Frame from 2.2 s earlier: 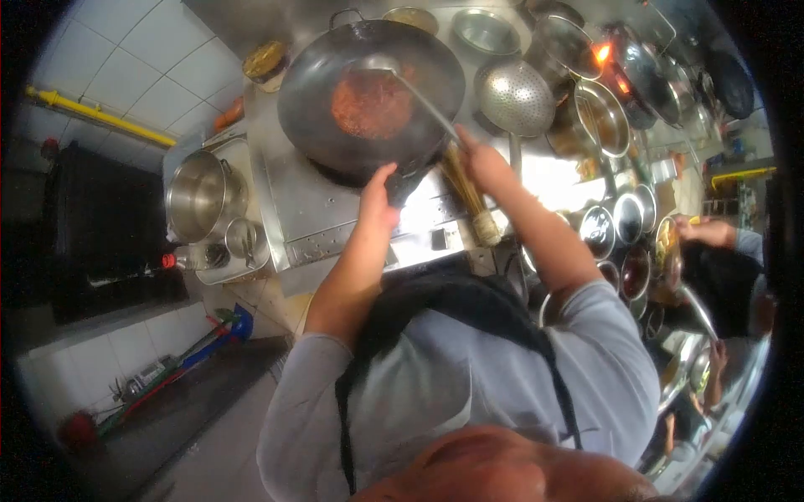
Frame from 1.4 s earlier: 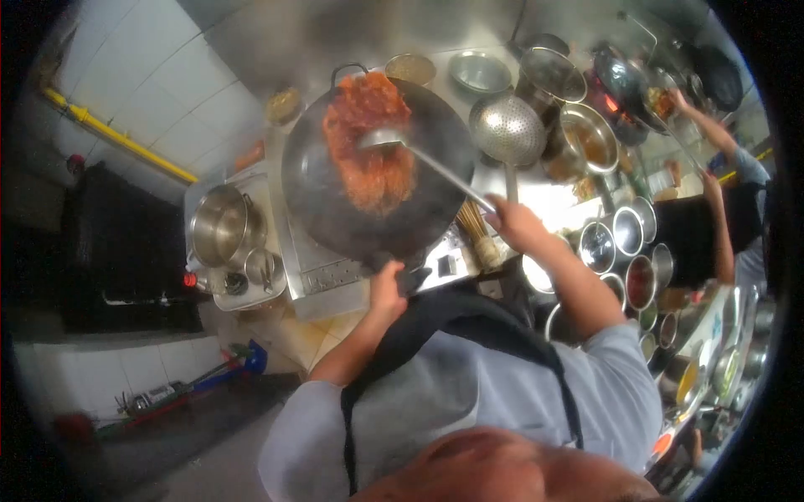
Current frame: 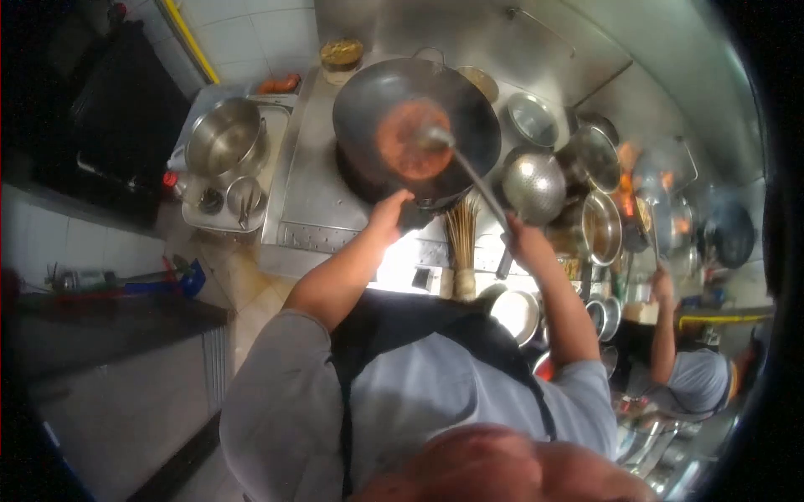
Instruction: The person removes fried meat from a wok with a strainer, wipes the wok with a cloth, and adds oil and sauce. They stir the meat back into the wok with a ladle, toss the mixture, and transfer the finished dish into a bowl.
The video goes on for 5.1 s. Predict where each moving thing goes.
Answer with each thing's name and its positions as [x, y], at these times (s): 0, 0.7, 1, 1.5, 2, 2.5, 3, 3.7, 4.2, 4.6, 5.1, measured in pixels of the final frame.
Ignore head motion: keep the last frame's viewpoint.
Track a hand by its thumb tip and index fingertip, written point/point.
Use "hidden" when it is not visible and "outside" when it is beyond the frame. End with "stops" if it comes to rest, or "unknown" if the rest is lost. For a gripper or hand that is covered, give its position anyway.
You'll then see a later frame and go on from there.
large black wok: [416, 131] [419, 131] [421, 133] [426, 132] [429, 129] [427, 129] [412, 145] [416, 149] [422, 131] stops
long-handled steel ladle: [467, 171] [459, 184] [461, 162] [466, 179] [464, 165] [472, 166] [461, 213] [477, 192] [449, 172] [464, 172] [448, 157]
dark folded cloth: [415, 216] [413, 215] [411, 217] [412, 217] [413, 215] [416, 214] [412, 234] [409, 235] [409, 216] stops
reddish meat pieces in sauce: [413, 139] [419, 138] [423, 139] [432, 134] [426, 135] [425, 134] [410, 146] [418, 152] [424, 140] stops
left hand: [410, 190]/[413, 193] [411, 188]/[417, 191] [414, 192]/[417, 195] [416, 192]/[419, 196] [415, 185]/[421, 190] [417, 182]/[419, 189] [408, 214]/[412, 215] [405, 213]/[409, 216] [411, 191]/[411, 195] stops
right hand: [503, 236]/[505, 209] [502, 246]/[504, 218] [486, 224]/[492, 201] [509, 243]/[509, 216] [492, 232]/[495, 207] [500, 228]/[504, 204] [520, 282]/[519, 250] [518, 279]/[522, 253] [482, 227]/[486, 201] [499, 238]/[502, 209] [478, 211]/[483, 186]

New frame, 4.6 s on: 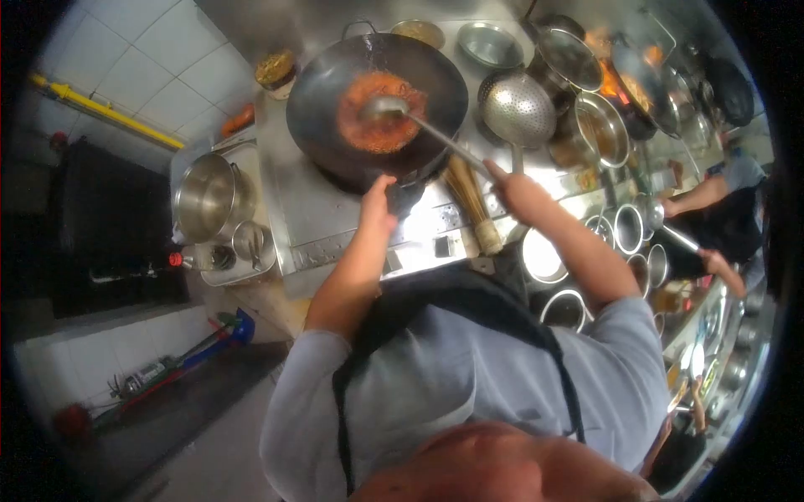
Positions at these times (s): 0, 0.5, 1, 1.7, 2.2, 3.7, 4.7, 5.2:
large black wok: [377, 107] [378, 107] [375, 130] [379, 124] [376, 113] [377, 109] [375, 123] [375, 120]
long-handled steel ladle: [433, 132] [412, 123] [445, 169] [432, 144] [432, 136] [432, 138] [442, 166] [438, 121]
dark folded cloth: [402, 198] [401, 197] [408, 217] [409, 222] [397, 200] stops
reddish meat pieces in sauce: [381, 113] [381, 112] [374, 131] [375, 128] [371, 123] [379, 122] [370, 120] [364, 130]
left hand: [392, 173]/[395, 174] [393, 173]/[394, 173] [395, 198]/[402, 196] [400, 210]/[402, 206] [389, 175]/[390, 178] [391, 171]/[393, 174] [387, 183]/[394, 182] [388, 182]/[389, 182]
right hand: [496, 184]/[488, 154] [465, 165]/[460, 137] [533, 217]/[518, 186] [493, 201]/[488, 173] [475, 176]/[473, 150] [477, 181]/[474, 158] [514, 212]/[505, 182] [495, 190]/[496, 162]

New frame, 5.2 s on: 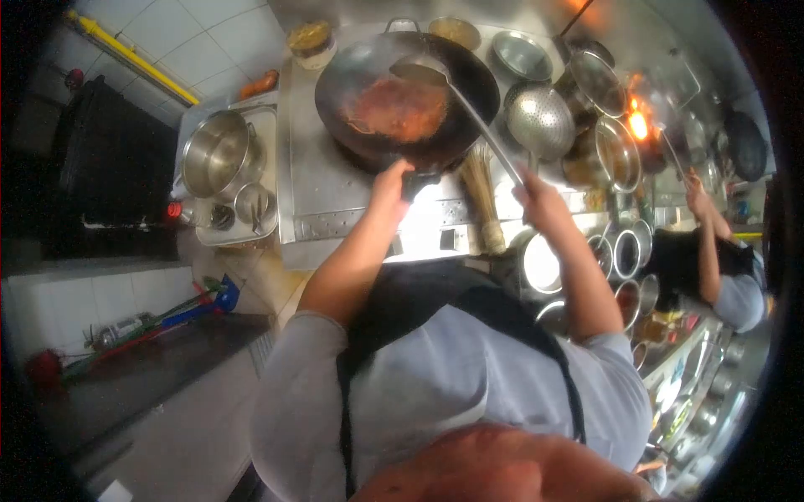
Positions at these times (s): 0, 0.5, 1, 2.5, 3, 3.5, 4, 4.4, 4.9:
large black wok: [407, 102] [408, 92] [406, 91] [407, 93] [407, 93] [407, 115] [405, 113] [408, 125] [408, 92]
long-handled steel ladle: [471, 113] [445, 118] [472, 107] [482, 105] [469, 107] [484, 164] [483, 144] [467, 122] [431, 101]
dark folded cloth: [416, 184] [416, 180] [417, 179] [413, 177] [411, 179] [427, 210] [421, 211] [422, 242] [417, 181]
reddish meat pieces in sauce: [397, 108] [407, 97] [405, 91] [410, 96] [408, 100] [411, 109] [401, 89] [399, 95] [401, 100]
left hand: [409, 164]/[410, 164] [409, 160]/[411, 159] [408, 159]/[408, 157] [408, 159]/[409, 158] [406, 156]/[407, 158] [415, 184]/[424, 187] [411, 192]/[416, 191] [413, 212]/[417, 209] [410, 157]/[411, 157]
right hand: [515, 188]/[519, 162] [501, 178]/[495, 150] [535, 163]/[524, 133] [558, 161]/[542, 128] [533, 168]/[522, 136] [567, 220]/[552, 183] [550, 211]/[545, 180] [521, 194]/[522, 164] [480, 156]/[475, 129]

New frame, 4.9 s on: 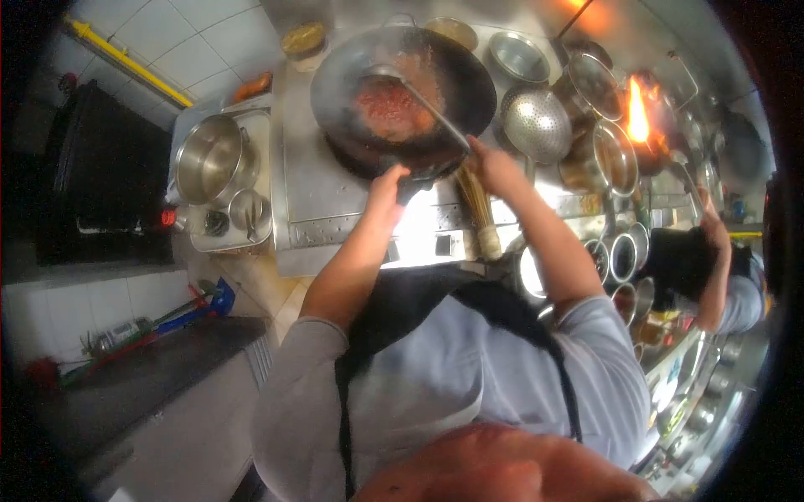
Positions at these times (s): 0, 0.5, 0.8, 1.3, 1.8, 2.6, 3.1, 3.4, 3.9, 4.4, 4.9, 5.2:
large black wok: [403, 98] [400, 98] [402, 96] [405, 95] [407, 118] [409, 110] [410, 109] [404, 101] stops
long-handled steel ladle: [427, 107] [467, 127] [459, 103] [467, 117] [477, 162] [473, 157] [473, 114] [456, 122] [483, 135] [463, 133] [444, 114] [458, 116]
dark folded cloth: [412, 188] [411, 186] [409, 186] [412, 187] [418, 210] [419, 197] [413, 189] stops
left hand: [406, 164]/[406, 163] [405, 163]/[405, 165] [405, 159]/[412, 163] [408, 160]/[409, 159] [414, 190]/[415, 187] [413, 176]/[412, 176] [409, 169]/[405, 167] [407, 166]/[403, 164] [405, 164]/[402, 163] stops
right hand: [477, 163]/[472, 135] [529, 184]/[520, 152] [504, 168]/[498, 138] [522, 181]/[517, 151] [556, 217]/[540, 185] [530, 208]/[520, 178] [517, 184]/[519, 155] [501, 165]/[490, 135] [550, 182]/[535, 150] [530, 181]/[521, 150] [493, 156]/[484, 129] [529, 168]/[515, 139]

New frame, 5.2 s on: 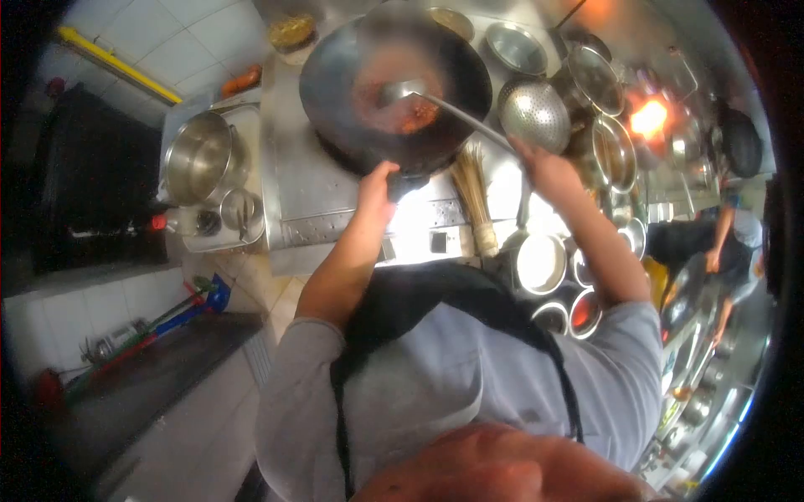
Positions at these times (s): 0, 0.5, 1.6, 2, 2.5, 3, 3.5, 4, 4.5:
large black wok: [394, 93] [397, 93] [396, 116] [398, 120] [397, 98] [396, 94] [398, 93] [401, 96] [397, 113]
long-handled steel ladle: [455, 112] [468, 101] [475, 166] [472, 132] [429, 115] [469, 108] [453, 139] [451, 130] [468, 162]
dark folded cloth: [404, 184] [402, 184] [409, 214] [412, 231] [405, 188] [408, 187] [406, 184] [409, 186] [412, 201]
reddish meat pieces in sauce: [397, 95] [401, 101] [395, 97] [388, 106] [391, 103] [396, 94] [398, 89] [399, 104] [395, 123]
left hand: [395, 161]/[397, 162] [396, 161]/[395, 159] [401, 195]/[404, 194] [399, 212]/[405, 210] [399, 162]/[401, 163] [397, 161]/[401, 162] [399, 156]/[400, 157] [402, 159]/[403, 160] [403, 182]/[406, 179]
right hand: [528, 167]/[514, 136] [517, 161]/[512, 132] [549, 230]/[543, 196] [523, 213]/[526, 184] [493, 175]/[485, 144] [520, 172]/[517, 144] [523, 185]/[512, 155] [513, 185]/[507, 155] [540, 221]/[532, 188]

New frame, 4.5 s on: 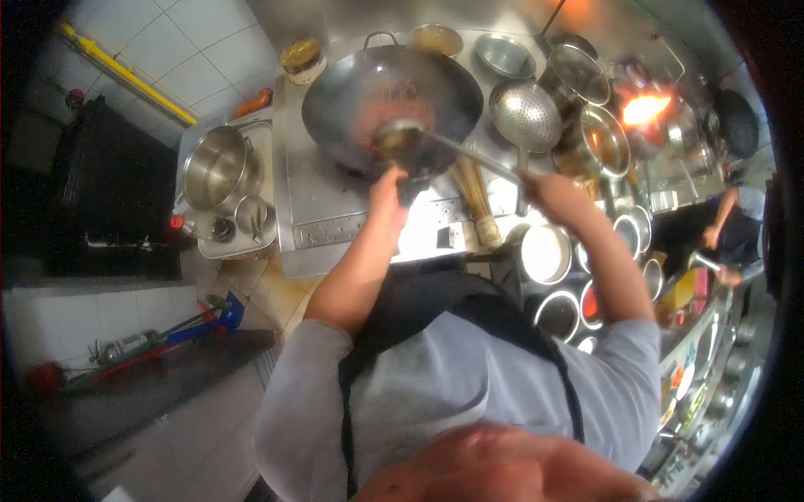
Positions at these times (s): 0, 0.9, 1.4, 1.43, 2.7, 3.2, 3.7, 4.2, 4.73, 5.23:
large black wok: [392, 112] [392, 110] [390, 98] [391, 98] [393, 116] [390, 131] [392, 123] [392, 100] stops
long-handled steel ladle: [457, 147] [458, 106] [422, 116] [426, 114] [480, 142] [469, 122] [458, 107] [427, 120] [465, 111] [455, 118]
dark folded cloth: [411, 190] [410, 200] [403, 180] [404, 180] [410, 206] [412, 236] [412, 229] [400, 180] [403, 176] [407, 178]
reddish meat pieces in sauce: [389, 117] [387, 106] [388, 99] [388, 99] [391, 109] [380, 67] [377, 92] [389, 100] [390, 94] [390, 91]
left hand: [402, 172]/[404, 170] [397, 186]/[401, 187] [395, 158]/[398, 160] [395, 159]/[398, 161] [404, 178]/[408, 178] [404, 218]/[406, 212] [400, 207]/[404, 202] [393, 159]/[396, 161] [395, 155]/[400, 156] [400, 159]/[406, 157]
right hand: [530, 194]/[520, 165] [523, 181]/[522, 151] [488, 153]/[477, 126] [490, 153]/[477, 127] [565, 181]/[546, 154] [534, 178]/[528, 150] [513, 179]/[512, 151] [492, 157]/[478, 130] [531, 149]/[515, 124] [539, 154]/[519, 126]

